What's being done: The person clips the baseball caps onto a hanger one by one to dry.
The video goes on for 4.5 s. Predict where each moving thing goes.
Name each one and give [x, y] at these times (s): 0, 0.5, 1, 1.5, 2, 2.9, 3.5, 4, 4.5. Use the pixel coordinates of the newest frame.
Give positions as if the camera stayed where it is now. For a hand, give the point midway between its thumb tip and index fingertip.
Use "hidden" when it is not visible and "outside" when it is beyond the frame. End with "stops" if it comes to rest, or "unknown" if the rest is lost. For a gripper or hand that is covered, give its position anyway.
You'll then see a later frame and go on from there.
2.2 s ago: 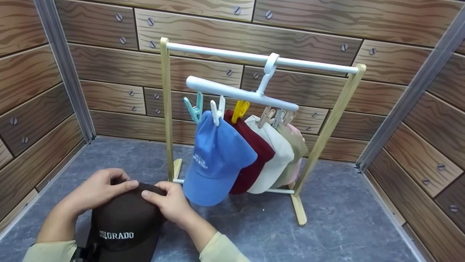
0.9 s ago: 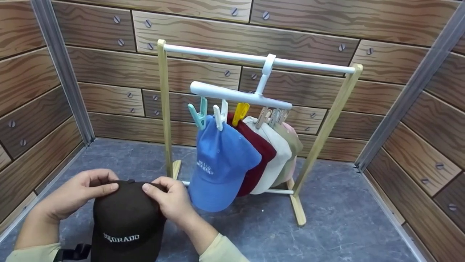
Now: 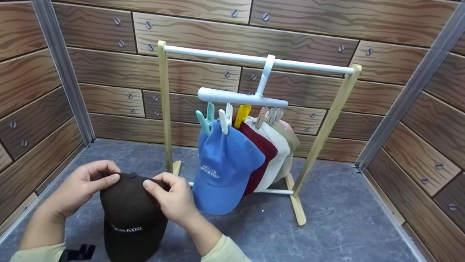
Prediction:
black baseball cap: [134, 217] [139, 210] [143, 206] [147, 204] [151, 202] [161, 201] [171, 200] [180, 203] [189, 206]
left hand: [132, 180] [136, 174] [140, 170] [143, 166] [148, 163] [158, 159] [169, 158] [178, 161] [187, 163]
right hand: [155, 186] [159, 182] [163, 179] [167, 176] [173, 174] [183, 171] [195, 172] [203, 175] [213, 176]

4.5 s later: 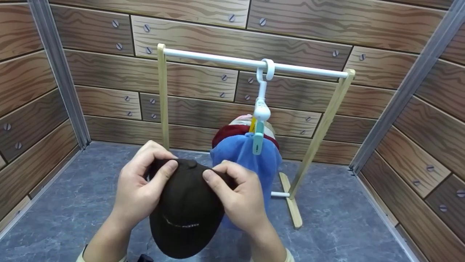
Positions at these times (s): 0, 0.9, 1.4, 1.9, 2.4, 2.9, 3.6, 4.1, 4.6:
black baseball cap: [187, 207] [203, 210] [214, 211] [227, 213] [241, 214] [246, 213] [248, 214] [244, 212] [240, 212]
left hand: [186, 165] [205, 166] [217, 168] [230, 171] [242, 173] [248, 173] [253, 172] [252, 172] [248, 170]
right hand: [212, 178] [231, 181] [245, 181] [258, 183] [271, 183] [277, 183] [280, 178] [273, 163] [255, 149]

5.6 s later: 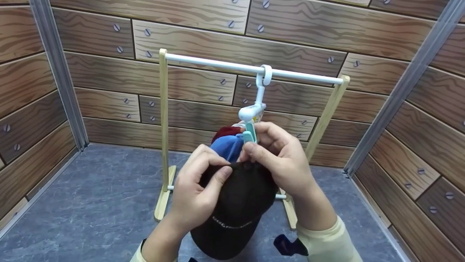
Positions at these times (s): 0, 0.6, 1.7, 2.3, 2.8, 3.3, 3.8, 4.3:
black baseball cap: [234, 209] [233, 209] [237, 208] [240, 206] [245, 202] [246, 197] [242, 198] [238, 199]
white hanger with colored clips: [253, 111] [252, 111] [256, 114] [259, 114] [260, 115] [259, 116] [259, 117] [256, 122]
left hand: [238, 169] [237, 169] [237, 170] [240, 168] [244, 162] [242, 159] [240, 159] [217, 167]
right hand: [252, 144] [248, 137] [257, 140] [264, 141] [265, 141] [263, 141] [267, 145] [285, 159]

